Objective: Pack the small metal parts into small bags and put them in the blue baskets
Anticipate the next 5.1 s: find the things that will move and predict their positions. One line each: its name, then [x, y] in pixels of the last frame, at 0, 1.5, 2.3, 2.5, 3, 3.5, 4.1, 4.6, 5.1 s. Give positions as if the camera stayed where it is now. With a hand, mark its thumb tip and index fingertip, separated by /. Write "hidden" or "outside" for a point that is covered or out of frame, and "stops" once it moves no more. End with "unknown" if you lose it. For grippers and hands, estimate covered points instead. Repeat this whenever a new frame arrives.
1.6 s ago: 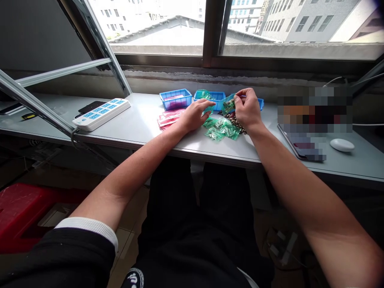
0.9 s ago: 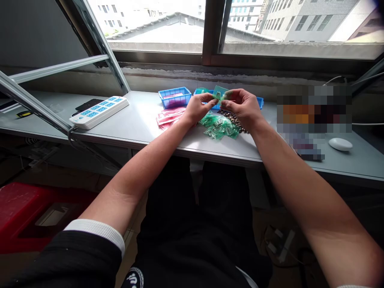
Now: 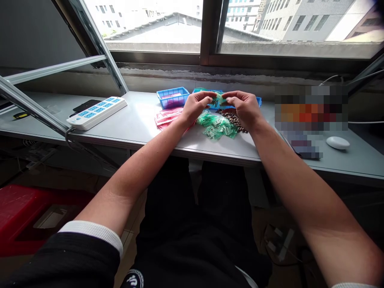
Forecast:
small green plastic bag: [218, 100] [220, 101] [218, 100] [218, 99] [221, 101] [216, 105] [200, 87] [201, 92] [201, 92]
left hand: [213, 100]/[217, 97] [214, 103]/[215, 100] [220, 106]/[218, 103] [221, 104]/[217, 94] [213, 104]/[217, 101] [220, 105]/[219, 104] [200, 95]/[202, 86] [207, 112]/[209, 95] [206, 110]/[207, 96]
right hand: [223, 100]/[222, 99] [223, 103]/[224, 101] [219, 103]/[222, 97] [215, 105]/[222, 98] [226, 102]/[224, 100] [222, 102]/[218, 100] [225, 101]/[225, 96] [221, 101]/[222, 99] [222, 103]/[219, 102]

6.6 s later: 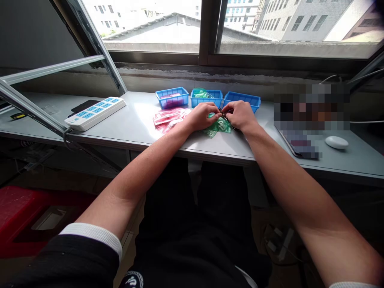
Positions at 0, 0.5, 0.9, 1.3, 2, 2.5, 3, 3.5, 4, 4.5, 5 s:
small metal part: [221, 114] [218, 114] [219, 114] [218, 114] [218, 111] [216, 107] stops
left hand: [219, 115]/[221, 118] [216, 114]/[219, 116] [216, 114]/[219, 116] [216, 114]/[219, 116] [215, 111]/[220, 107] [215, 111]/[222, 106] [217, 108]/[222, 103] [213, 107]/[220, 98] [212, 107]/[219, 97] [214, 107]/[220, 93] [219, 103]/[220, 103]
right hand: [228, 115]/[220, 114] [222, 115]/[218, 114] [223, 115]/[217, 116] [223, 115]/[216, 116] [223, 111]/[219, 111] [216, 106]/[216, 105] [216, 104]/[215, 103] [218, 99]/[218, 98] [225, 102]/[221, 103] [214, 109]/[216, 109] [216, 106]/[217, 106]

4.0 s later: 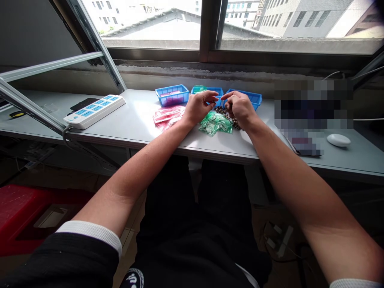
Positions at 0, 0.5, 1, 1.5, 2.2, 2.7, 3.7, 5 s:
left hand: [213, 105]/[219, 95] [214, 105]/[220, 90] [219, 101]/[220, 101] [214, 102]/[219, 93] [217, 103]/[220, 95] [216, 106]/[220, 89] [214, 101]/[220, 92] [221, 111]/[227, 103]
right hand: [225, 99]/[222, 100] [214, 107]/[216, 106] [217, 104]/[217, 103] [217, 103]/[219, 103] [214, 101]/[219, 105] [212, 102]/[218, 102] [211, 102]/[218, 104] [221, 102]/[217, 97]

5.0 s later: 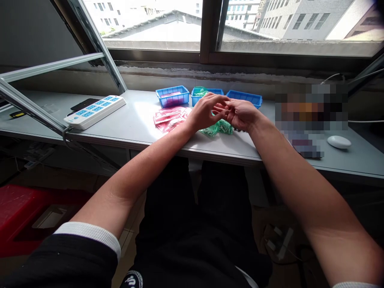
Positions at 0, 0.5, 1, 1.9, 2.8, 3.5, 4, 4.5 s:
left hand: [221, 112]/[228, 104] [218, 107]/[220, 98] [213, 105]/[222, 93] [216, 105]/[220, 103] [225, 102]/[220, 107] [214, 108]/[221, 102] [217, 105]/[221, 106] [214, 106]/[219, 104]
right hand: [222, 103]/[218, 98] [219, 99]/[219, 97] [214, 96]/[221, 97] [218, 103]/[221, 103] [216, 105]/[223, 105] [215, 109]/[219, 105] [218, 107]/[221, 104] [217, 111]/[219, 107]

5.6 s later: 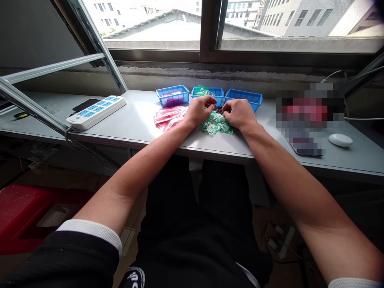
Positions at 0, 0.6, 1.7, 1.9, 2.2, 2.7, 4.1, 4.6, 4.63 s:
left hand: [212, 107]/[218, 105] [220, 104]/[220, 103] [220, 104]/[220, 102] [216, 106]/[220, 102] [215, 105]/[220, 94] [223, 104]/[220, 105] [217, 102]/[219, 101] [218, 105]/[219, 103] [218, 107]/[220, 104]
right hand: [226, 115]/[220, 114] [214, 105]/[216, 103] [217, 107]/[217, 105] [219, 106]/[219, 105] [218, 106]/[217, 102] [217, 106]/[218, 105] [228, 92]/[229, 90] stops

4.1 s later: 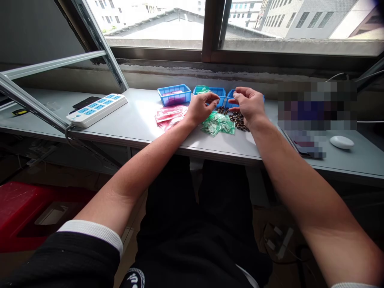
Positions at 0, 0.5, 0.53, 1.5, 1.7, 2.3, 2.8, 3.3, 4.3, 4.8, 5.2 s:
small metal part: hidden hidden hidden [222, 113] [222, 113] [220, 106] stops
left hand: [219, 102]/[221, 101] [219, 105]/[221, 103] [220, 108]/[222, 104] [216, 116]/[221, 115] [215, 115]/[221, 115] [222, 103]/[222, 104] [218, 107]/[219, 100] [220, 101]/[220, 98] [216, 106]/[222, 99] [218, 100]/[220, 103] [215, 105]/[219, 101]
right hand: [230, 92]/[231, 90] [230, 95]/[230, 92] [230, 95]/[230, 92] [229, 115]/[221, 114] [229, 115]/[222, 113] [218, 107]/[220, 105] [221, 108]/[220, 104] [216, 102]/[217, 100] [218, 107]/[215, 102] [217, 102]/[216, 101] [216, 103]/[217, 104]

